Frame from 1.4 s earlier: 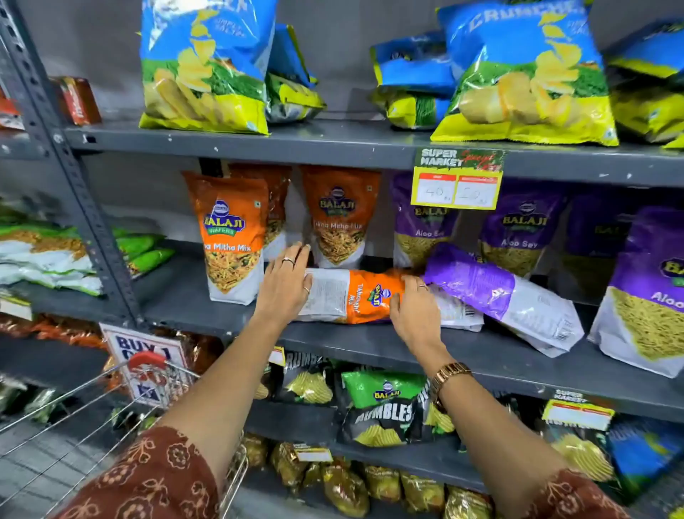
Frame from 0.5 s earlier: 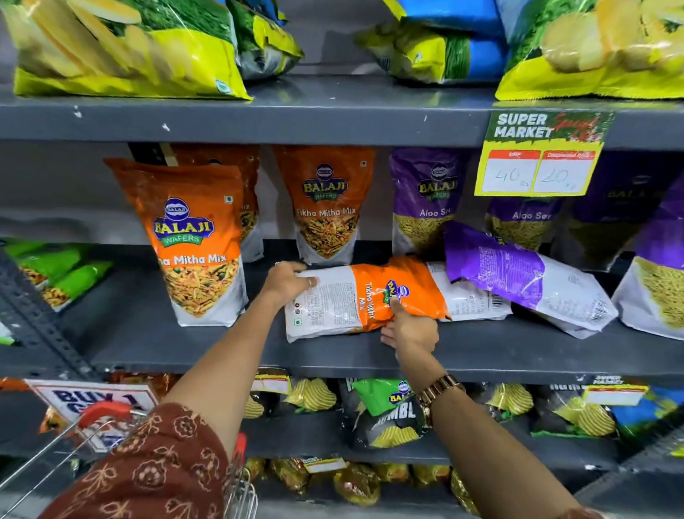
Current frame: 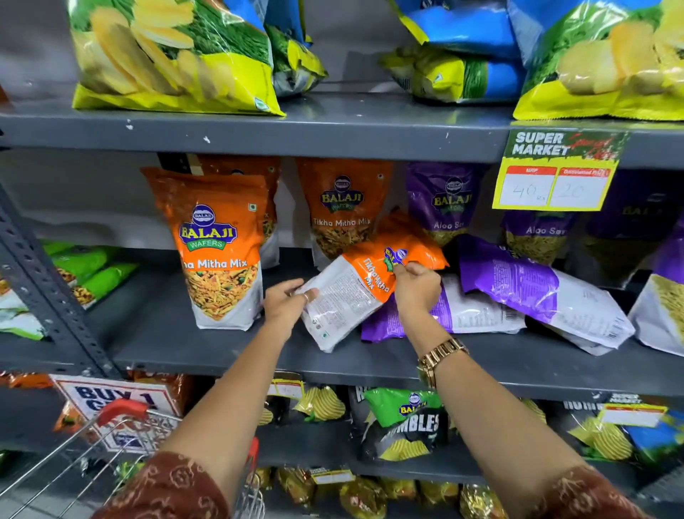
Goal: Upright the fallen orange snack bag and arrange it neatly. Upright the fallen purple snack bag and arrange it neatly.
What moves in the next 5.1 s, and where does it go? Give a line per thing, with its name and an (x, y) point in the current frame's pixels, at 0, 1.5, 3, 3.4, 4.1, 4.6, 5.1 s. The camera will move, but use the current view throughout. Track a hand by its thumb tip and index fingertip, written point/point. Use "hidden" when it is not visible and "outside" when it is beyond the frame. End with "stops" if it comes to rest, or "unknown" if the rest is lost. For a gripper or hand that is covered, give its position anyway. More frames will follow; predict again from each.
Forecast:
orange Balaji Tikha Mitha Mix bag: (369, 280) (311, 274) (325, 252) stops
purple Balaji Aloo Sev bag: (449, 308) (449, 308) (449, 308) (431, 305) (431, 306) (429, 317) (428, 279)
left hand: (315, 293)/(300, 282) (289, 289)/(304, 296) (299, 293)/(281, 284) (361, 319)/(356, 324) (384, 336)/(380, 340) (402, 362)/(402, 354) (423, 253)/(432, 246)
right hand: (395, 265)/(393, 275) (345, 291)/(343, 302) (383, 288)/(385, 280) (450, 300)/(444, 288) (436, 329)/(436, 303) (450, 340)/(446, 316) (465, 300)/(457, 285)

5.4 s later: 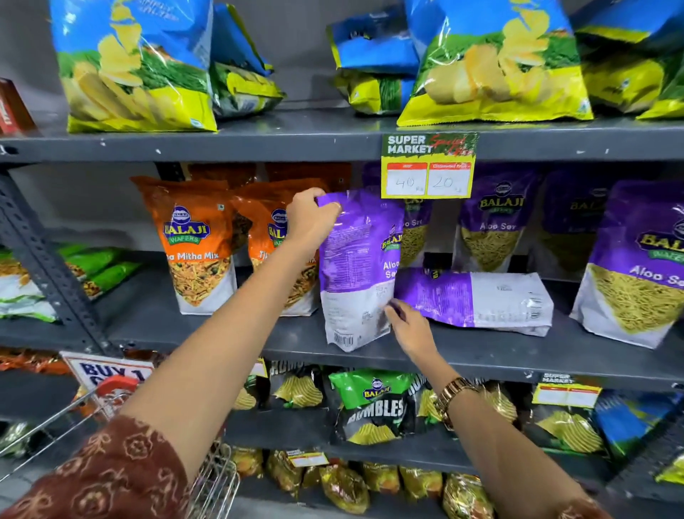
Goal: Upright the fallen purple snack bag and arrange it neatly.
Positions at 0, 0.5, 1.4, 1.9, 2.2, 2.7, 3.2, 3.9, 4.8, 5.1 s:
purple Balaji Aloo Sev bag: (358, 268) (353, 264) (367, 265) (372, 262) (376, 260) stops
purple Balaji Aloo Sev bag: (473, 300) (473, 300) (473, 300) (473, 300) (473, 300) (473, 300) (473, 300) (477, 294) (504, 272) (507, 259)
left hand: (338, 206)/(333, 213) (333, 298)/(315, 291) (332, 308)/(336, 301) (347, 289)/(345, 288) (351, 303)/(329, 292) (371, 306)/(351, 305) (382, 314)/(345, 319) (470, 305)/(460, 316) (485, 290)/(475, 263) (471, 277)/(471, 251)
right hand: (386, 309)/(389, 303) (393, 260)/(381, 268) (410, 267)/(405, 272) (386, 305)/(384, 300) (409, 295)/(410, 291) (404, 306)/(411, 299) (463, 293)/(464, 288) (493, 273)/(501, 270) (532, 275)/(534, 284) (530, 273)/(532, 274)

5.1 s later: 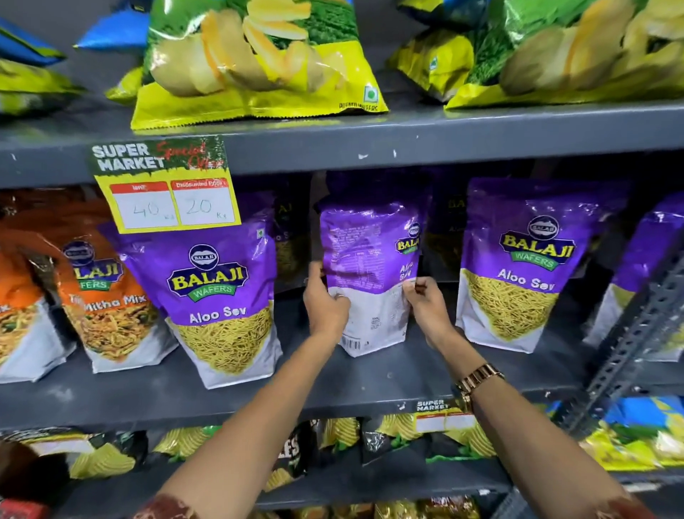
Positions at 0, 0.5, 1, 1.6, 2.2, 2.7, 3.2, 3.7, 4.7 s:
purple Balaji Aloo Sev bag: (208, 294) (208, 294) (208, 294) (208, 294) (208, 294) (208, 294) (208, 294) (208, 294) (239, 279)
purple Balaji Aloo Sev bag: (368, 276) (368, 272) (381, 274) (397, 266) (394, 261) (391, 264) (385, 267) (383, 275) (383, 275)
left hand: (336, 298)/(334, 268) (314, 277)/(327, 275) (344, 295)/(353, 292) (367, 297)/(344, 287) (362, 301)/(350, 296) (348, 314)/(347, 307) (347, 317)/(342, 312) (310, 339)/(309, 325) (251, 337)/(226, 323)
right hand: (406, 284)/(406, 286) (406, 302)/(413, 297) (410, 285)/(402, 280) (416, 308)/(406, 296) (430, 301)/(419, 295) (423, 305)/(415, 298) (417, 308)/(407, 300) (409, 318)/(411, 318) (278, 339)/(292, 319)

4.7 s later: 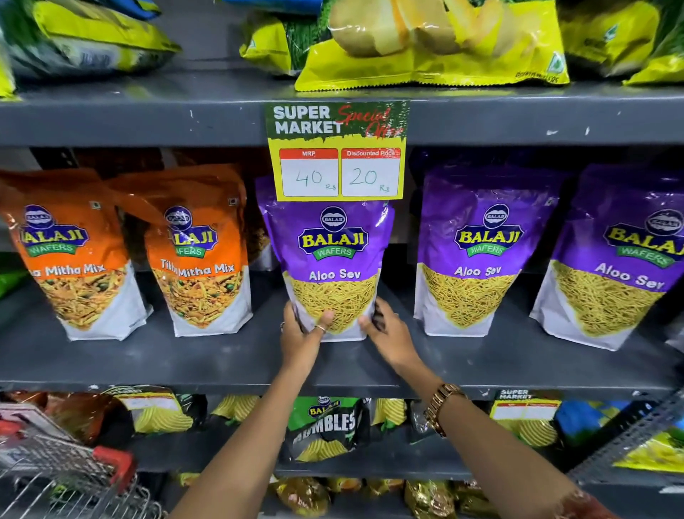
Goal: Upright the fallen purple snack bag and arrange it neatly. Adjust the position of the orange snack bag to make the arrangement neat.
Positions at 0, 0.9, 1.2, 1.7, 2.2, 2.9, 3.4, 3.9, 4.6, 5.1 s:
orange Balaji Tikha Mitha Mix bag: (195, 251) (195, 251) (195, 252) (205, 251) (212, 257) (205, 259) (201, 254) stops
orange Balaji Tikha Mitha Mix bag: (66, 255) (66, 255) (66, 255) (66, 255) (66, 255) (66, 255) (66, 255) (66, 255) (88, 249) (86, 250)
left hand: (332, 313)/(301, 297) (231, 308)/(226, 311) (192, 314)/(173, 323) (193, 311)/(180, 299) (197, 322)/(182, 310) (135, 210)/(133, 209) (125, 203)/(111, 195) (17, 266)/(18, 279) (56, 298)/(82, 300) (51, 301)/(71, 303)
right hand: (357, 317)/(366, 298) (349, 315)/(347, 307) (284, 323)/(285, 312) (227, 315)/(245, 298) (230, 323)/(252, 303) (201, 328)/(245, 273) (202, 326)/(239, 276) (161, 305)/(174, 289) (117, 314)/(146, 291) (113, 313)/(140, 293)

